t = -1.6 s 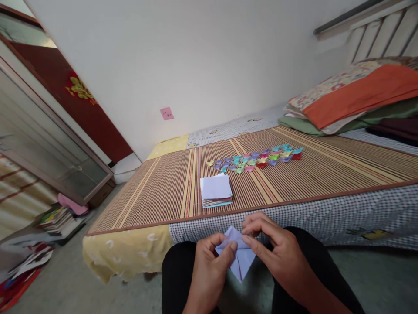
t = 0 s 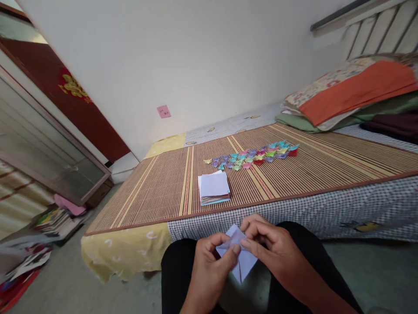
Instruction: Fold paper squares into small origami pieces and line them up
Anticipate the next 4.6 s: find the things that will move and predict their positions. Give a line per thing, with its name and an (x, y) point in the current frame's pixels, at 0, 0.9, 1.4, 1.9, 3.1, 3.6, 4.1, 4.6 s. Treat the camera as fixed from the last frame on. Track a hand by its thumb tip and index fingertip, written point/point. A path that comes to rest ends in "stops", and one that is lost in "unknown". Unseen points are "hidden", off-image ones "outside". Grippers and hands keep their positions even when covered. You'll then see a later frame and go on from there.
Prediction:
lavender folded origami paper: (238, 253) (236, 253) (237, 251) (239, 248) (232, 242) (241, 251) (240, 249) (232, 240)
left hand: (242, 243)/(236, 258) (236, 242)/(231, 252) (234, 240)/(227, 250) (234, 238)/(222, 227) (234, 237)/(227, 250) (233, 241)/(234, 254) (241, 243)/(232, 255) (231, 235)/(229, 242)
right hand: (243, 238)/(251, 252) (241, 239)/(251, 257) (241, 237)/(250, 254) (245, 235)/(256, 251) (252, 230)/(249, 228) (238, 234)/(243, 251) (235, 233)/(242, 246) (249, 225)/(253, 237)

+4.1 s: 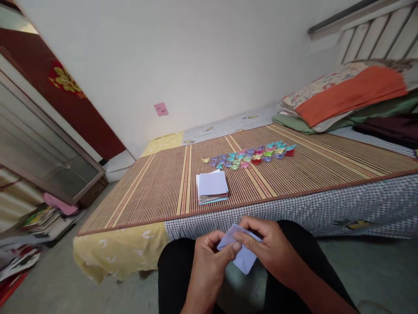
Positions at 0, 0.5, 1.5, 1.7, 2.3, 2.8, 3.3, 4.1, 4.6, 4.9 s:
lavender folded origami paper: (240, 248) (231, 239) (242, 208) (241, 208) (242, 216) (240, 221) (241, 216) (242, 221) (244, 223) (244, 224)
left hand: (241, 241)/(232, 253) (230, 234)/(228, 240) (252, 233)/(249, 224) (244, 217)/(243, 218) (239, 217)/(238, 215) (242, 229)/(241, 228) (242, 222)/(239, 229) (244, 227)/(235, 214) (239, 223)/(237, 231) (240, 225)/(238, 234)
right hand: (235, 231)/(242, 245) (248, 223)/(252, 235) (252, 204)/(255, 213) (247, 212)/(248, 218) (253, 221)/(249, 214) (250, 228)/(250, 231) (248, 219)/(253, 230) (255, 224)/(257, 237) (253, 225)/(257, 239) (254, 223)/(263, 240)

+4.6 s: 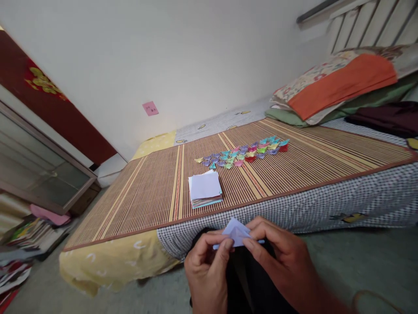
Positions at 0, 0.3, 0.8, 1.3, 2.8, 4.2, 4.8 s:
lavender folded origami paper: (236, 235) (237, 237) (237, 239) (237, 237) (231, 237) (249, 238) (241, 249)
left hand: (231, 236)/(230, 244) (232, 238)/(231, 248) (232, 237)/(228, 250) (231, 234)/(223, 240) (228, 231)/(217, 223) (226, 235)/(244, 248) (255, 252)/(256, 263)
right hand: (246, 238)/(251, 253) (248, 235)/(258, 255) (248, 236)/(259, 256) (247, 234)/(257, 254) (250, 232)/(262, 254) (252, 221)/(254, 236) (239, 230)/(247, 246)

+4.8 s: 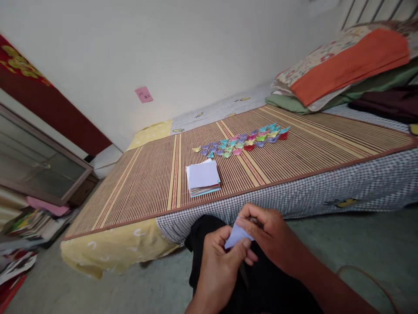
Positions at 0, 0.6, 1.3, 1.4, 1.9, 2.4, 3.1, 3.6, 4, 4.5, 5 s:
lavender folded origami paper: (238, 235) (233, 227) (247, 220) (246, 222) (226, 229) (232, 232) (240, 223) (236, 231) (238, 234) (241, 238) (241, 239)
left hand: (253, 237)/(253, 247) (237, 227)/(240, 235) (228, 225)/(240, 242) (223, 222)/(229, 228) (224, 222)/(221, 230) (228, 221)/(228, 219) (246, 233)/(236, 225) (229, 234)/(235, 221) (233, 236)/(235, 227) (234, 227)/(240, 234) (237, 227)/(245, 235)
right hand: (237, 217)/(245, 232) (244, 226)/(255, 241) (246, 219)/(254, 230) (246, 220)/(254, 231) (248, 217)/(252, 225) (234, 229)/(236, 233) (247, 223)/(245, 225) (247, 227)/(239, 229) (252, 229)/(240, 231) (255, 230)/(239, 230) (244, 225)/(240, 232)

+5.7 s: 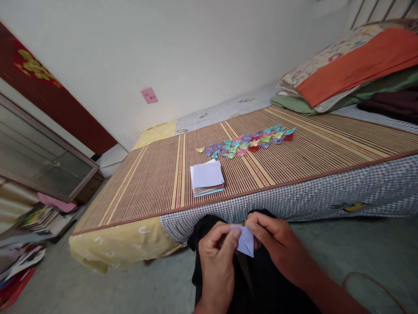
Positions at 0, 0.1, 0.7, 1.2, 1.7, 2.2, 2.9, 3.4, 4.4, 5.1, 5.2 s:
lavender folded origami paper: (243, 240) (243, 241) (238, 241) (240, 244) (243, 245) (249, 234) (238, 229) (238, 227) (239, 229) (240, 228) (236, 228)
left hand: (239, 228)/(245, 233) (239, 228)/(243, 238) (238, 227)/(237, 243) (246, 232)/(244, 245) (249, 237)/(247, 255) (257, 241)/(262, 245) (237, 223)/(243, 240) (236, 220)/(236, 229) (230, 217)/(228, 236) (234, 218)/(242, 225) (232, 217)/(237, 225)
right hand: (246, 220)/(256, 242) (245, 221)/(256, 242) (244, 227)/(251, 246) (243, 224)/(247, 239) (240, 226)/(243, 233) (245, 213)/(250, 225) (244, 221)/(253, 238) (240, 230)/(242, 240) (240, 230)/(248, 239) (237, 226)/(245, 237) (244, 221)/(247, 231)

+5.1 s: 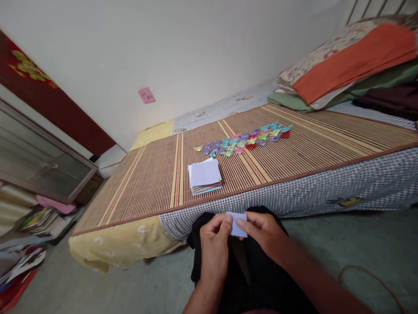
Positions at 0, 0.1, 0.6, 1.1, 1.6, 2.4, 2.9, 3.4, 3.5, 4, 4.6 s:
lavender folded origami paper: (237, 224) (233, 224) (233, 229) (237, 232) (236, 231) (232, 233) (232, 232) (234, 232) (234, 231) (242, 239) (233, 232)
left hand: (231, 215)/(239, 222) (229, 214)/(234, 221) (233, 214)/(232, 227) (239, 218)/(240, 232) (234, 228)/(234, 213) (227, 226)/(226, 235) (227, 225)/(224, 234) (228, 224)/(225, 233) (229, 223)/(226, 233) (241, 228)/(236, 231) (228, 223)/(231, 238)
right hand: (234, 222)/(242, 233) (241, 218)/(244, 227) (245, 230)/(230, 227) (243, 229)/(236, 238) (241, 227)/(239, 236) (238, 226)/(245, 236) (237, 223)/(245, 233) (239, 222)/(246, 233) (239, 221)/(246, 233) (238, 221)/(242, 233) (240, 225)/(240, 236)

